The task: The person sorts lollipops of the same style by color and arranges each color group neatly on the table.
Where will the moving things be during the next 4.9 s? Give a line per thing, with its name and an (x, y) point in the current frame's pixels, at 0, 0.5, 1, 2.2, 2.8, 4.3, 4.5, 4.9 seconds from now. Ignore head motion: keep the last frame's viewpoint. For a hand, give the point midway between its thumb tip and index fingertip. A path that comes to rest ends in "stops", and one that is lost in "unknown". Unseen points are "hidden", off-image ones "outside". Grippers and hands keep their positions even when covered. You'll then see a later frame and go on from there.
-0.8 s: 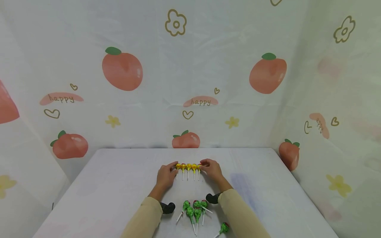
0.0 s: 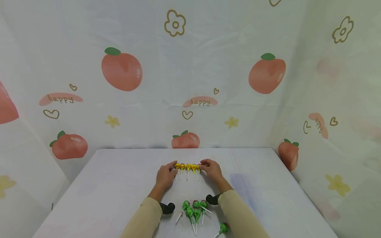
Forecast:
left hand: (175, 167) (174, 167) (175, 167) (172, 168) (176, 182) (185, 203) stops
right hand: (198, 166) (198, 166) (198, 166) (203, 173) (204, 188) (223, 227) stops

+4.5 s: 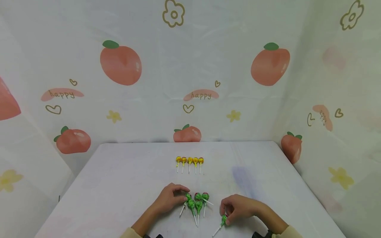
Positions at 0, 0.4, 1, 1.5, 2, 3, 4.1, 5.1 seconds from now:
green lollipop: (188, 198) (188, 198) (188, 198) (188, 198) (185, 195) (174, 176) stops
green lollipop: (224, 220) (224, 219) (222, 197) (220, 184) (220, 181) (209, 173) (198, 169) (184, 172)
left hand: (186, 197) (187, 198) (187, 198) (188, 199) (184, 195) (173, 176) stops
right hand: (224, 222) (225, 221) (221, 199) (219, 185) (218, 181) (208, 173) (197, 167) (181, 172)

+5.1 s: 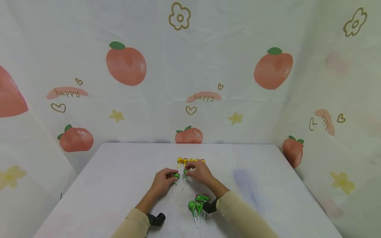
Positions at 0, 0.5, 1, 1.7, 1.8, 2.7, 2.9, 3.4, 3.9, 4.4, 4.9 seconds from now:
right hand: (183, 172) (180, 175) (179, 177) (179, 176) (179, 176) (190, 166) (195, 170) (201, 182) (203, 194) (204, 200) (204, 201)

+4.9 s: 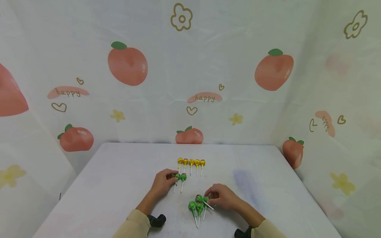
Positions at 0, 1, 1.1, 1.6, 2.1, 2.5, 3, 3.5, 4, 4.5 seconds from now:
green lollipop: (206, 200) (211, 176) (209, 175) (199, 175) (192, 179) stops
right hand: (204, 201) (207, 177) (206, 176) (197, 175) (189, 179) (188, 180) (187, 178) (188, 178) (192, 178) (195, 189)

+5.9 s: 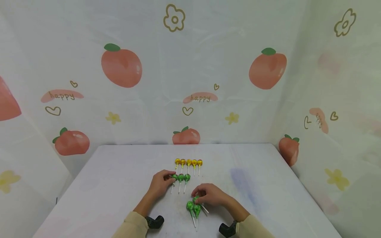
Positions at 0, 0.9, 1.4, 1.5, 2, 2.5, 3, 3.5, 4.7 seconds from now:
green lollipop: (196, 200) (197, 185) (194, 180) stops
right hand: (191, 200) (194, 186) (191, 180) stops

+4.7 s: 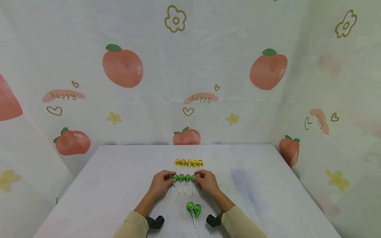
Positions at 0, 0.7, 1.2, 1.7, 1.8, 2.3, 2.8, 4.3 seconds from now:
green lollipop: (197, 210) (197, 210) (197, 210) (197, 210) (197, 210) (197, 210) (198, 210) (200, 179)
right hand: (191, 178) (192, 178) (193, 179) (195, 194) (195, 197) (194, 206) (194, 209) (197, 179)

